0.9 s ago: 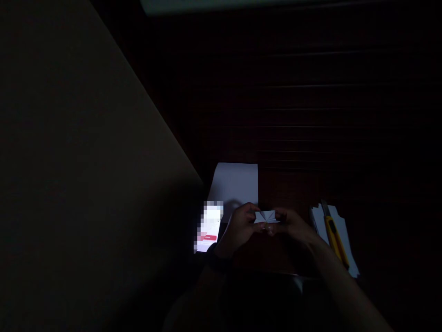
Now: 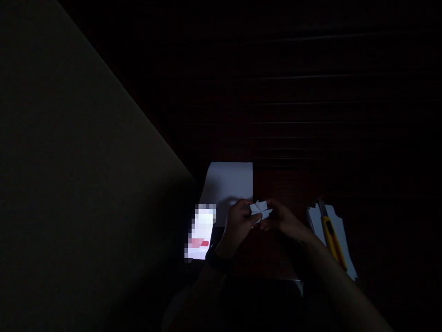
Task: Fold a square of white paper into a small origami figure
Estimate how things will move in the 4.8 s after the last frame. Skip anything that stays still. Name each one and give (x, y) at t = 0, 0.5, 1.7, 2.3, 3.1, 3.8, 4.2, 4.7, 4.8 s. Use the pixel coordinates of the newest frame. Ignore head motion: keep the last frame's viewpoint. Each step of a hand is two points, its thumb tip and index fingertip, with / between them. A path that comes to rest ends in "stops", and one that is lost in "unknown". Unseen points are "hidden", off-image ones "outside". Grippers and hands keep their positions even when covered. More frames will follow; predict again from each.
folded white origami paper: (260, 210) (255, 200) (255, 200) (257, 202) (259, 203) (253, 200) (253, 202) (256, 206) (256, 207)
left hand: (263, 214)/(256, 206) (256, 204)/(250, 197) (257, 207)/(250, 198) (257, 208)/(251, 197) (257, 205)/(255, 199) (258, 203)/(250, 196) (257, 202)/(252, 197) (259, 205)/(258, 203) (258, 204)/(258, 204)
right hand: (263, 223)/(261, 208) (268, 209)/(265, 202) (268, 215)/(261, 208) (269, 212)/(265, 204) (274, 213)/(267, 202) (265, 207)/(263, 218) (264, 208)/(262, 212) (266, 208)/(265, 213) (265, 208)/(265, 215)

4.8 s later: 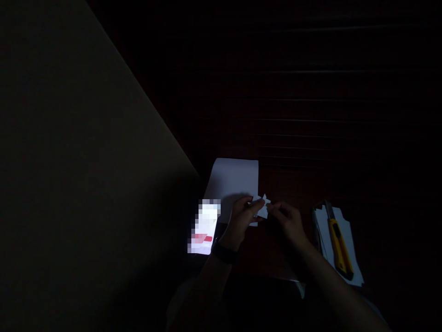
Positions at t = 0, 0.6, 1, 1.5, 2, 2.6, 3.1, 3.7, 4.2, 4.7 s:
folded white origami paper: (262, 205) (260, 208) (260, 208) (260, 207) (265, 208) (266, 211) (267, 212) (269, 215) (268, 221) (267, 224)
left hand: (264, 202)/(264, 202) (264, 204)/(264, 203) (265, 206)/(264, 204) (263, 205)/(261, 199) (266, 201)/(267, 203) (265, 200)/(265, 207) (265, 201)/(266, 209) (267, 204)/(268, 210) (269, 209)/(267, 217) (267, 214)/(267, 221)
right hand: (271, 206)/(271, 213) (269, 208)/(268, 214) (269, 207)/(270, 214) (270, 206)/(269, 208) (271, 205)/(268, 213) (270, 206)/(268, 213) (267, 211)/(269, 216) (272, 209)/(274, 214) (270, 219)/(274, 222) (268, 222)/(271, 222)

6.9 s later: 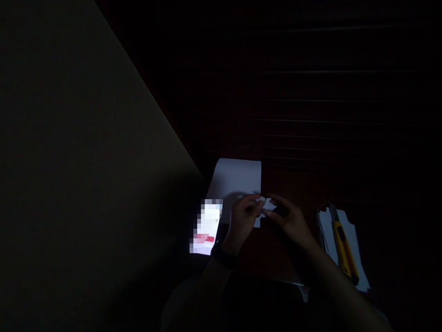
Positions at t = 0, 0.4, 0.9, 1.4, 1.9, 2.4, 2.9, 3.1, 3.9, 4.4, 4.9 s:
left hand: (263, 203)/(263, 198) (265, 205)/(264, 203) (268, 208)/(267, 208) (273, 214)/(270, 205) (270, 212)/(268, 205) (271, 210)/(270, 207) (267, 210)/(270, 204) (266, 209)/(268, 202) (268, 215)/(269, 210) stops
right hand: (267, 213)/(268, 197) (271, 210)/(270, 208) (274, 209)/(271, 210) (276, 206)/(276, 211) (275, 207)/(275, 214) (274, 208)/(271, 207) (275, 211)/(273, 202) (275, 211)/(271, 200) (276, 216)/(274, 211) stops

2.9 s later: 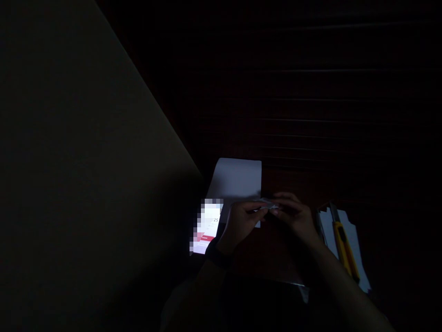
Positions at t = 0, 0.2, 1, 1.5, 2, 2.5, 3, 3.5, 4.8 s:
left hand: (266, 210)/(270, 204) (266, 209)/(268, 202) (268, 215)/(269, 210) (268, 216)/(268, 212) (268, 215)/(268, 213) (270, 213)/(267, 211) (270, 213)/(259, 200) (271, 211)/(260, 205) (263, 204)/(259, 194)
right hand: (275, 211)/(273, 202) (275, 211)/(272, 200) (276, 216)/(274, 211) (275, 217)/(275, 211) (273, 216)/(274, 213) (273, 213)/(274, 211) (275, 212)/(285, 204) (274, 215)/(283, 208) (269, 215)/(277, 209)

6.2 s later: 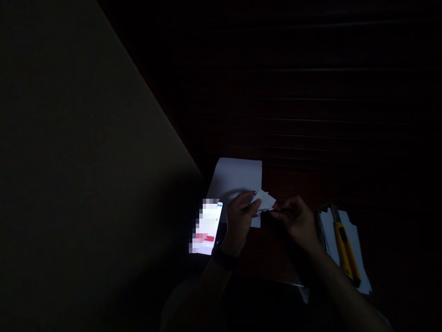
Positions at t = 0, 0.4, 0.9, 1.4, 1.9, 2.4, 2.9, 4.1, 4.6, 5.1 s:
folded white origami paper: (264, 201) (266, 202) (267, 202) (267, 201) (268, 199) (267, 201) (264, 208) (266, 222) (265, 220) (269, 231)
left hand: (261, 201)/(255, 193) (262, 202)/(255, 193) (263, 202)/(258, 193) (266, 203)/(259, 192) (271, 210)/(261, 191) (268, 209)/(257, 191) (266, 207)/(262, 198) (270, 213)/(269, 206) (268, 211)/(267, 205) (273, 222)/(271, 217)
right hand: (274, 213)/(280, 205) (273, 212)/(272, 210) (277, 211)/(273, 214) (271, 212)/(275, 209) (274, 210)/(276, 208) (273, 210)/(283, 209) (270, 215)/(278, 212) (269, 224)/(271, 204) (269, 222)/(271, 203) (274, 232)/(272, 213)

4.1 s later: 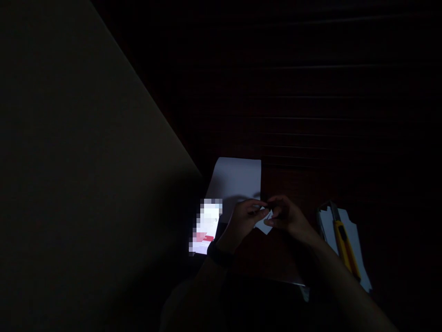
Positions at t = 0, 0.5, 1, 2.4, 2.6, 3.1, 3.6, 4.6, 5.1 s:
folded white origami paper: (264, 221) (264, 219) (268, 230) (265, 219) (266, 217) (267, 213) (275, 202) stops
left hand: (269, 212)/(268, 205) (267, 210)/(266, 204) (272, 221)/(270, 216) (266, 211)/(255, 212) (268, 210)/(256, 210) (274, 213)/(265, 209) (276, 207)/(273, 193) (284, 208)/(277, 193) (285, 211)/(275, 189)
right hand: (268, 223)/(270, 203) (268, 221)/(270, 202) (273, 231)/(271, 212) (266, 219)/(270, 205) (268, 218)/(271, 204) (271, 217)/(269, 203) (275, 207)/(278, 196) (282, 200)/(282, 202) (283, 199)/(283, 199)

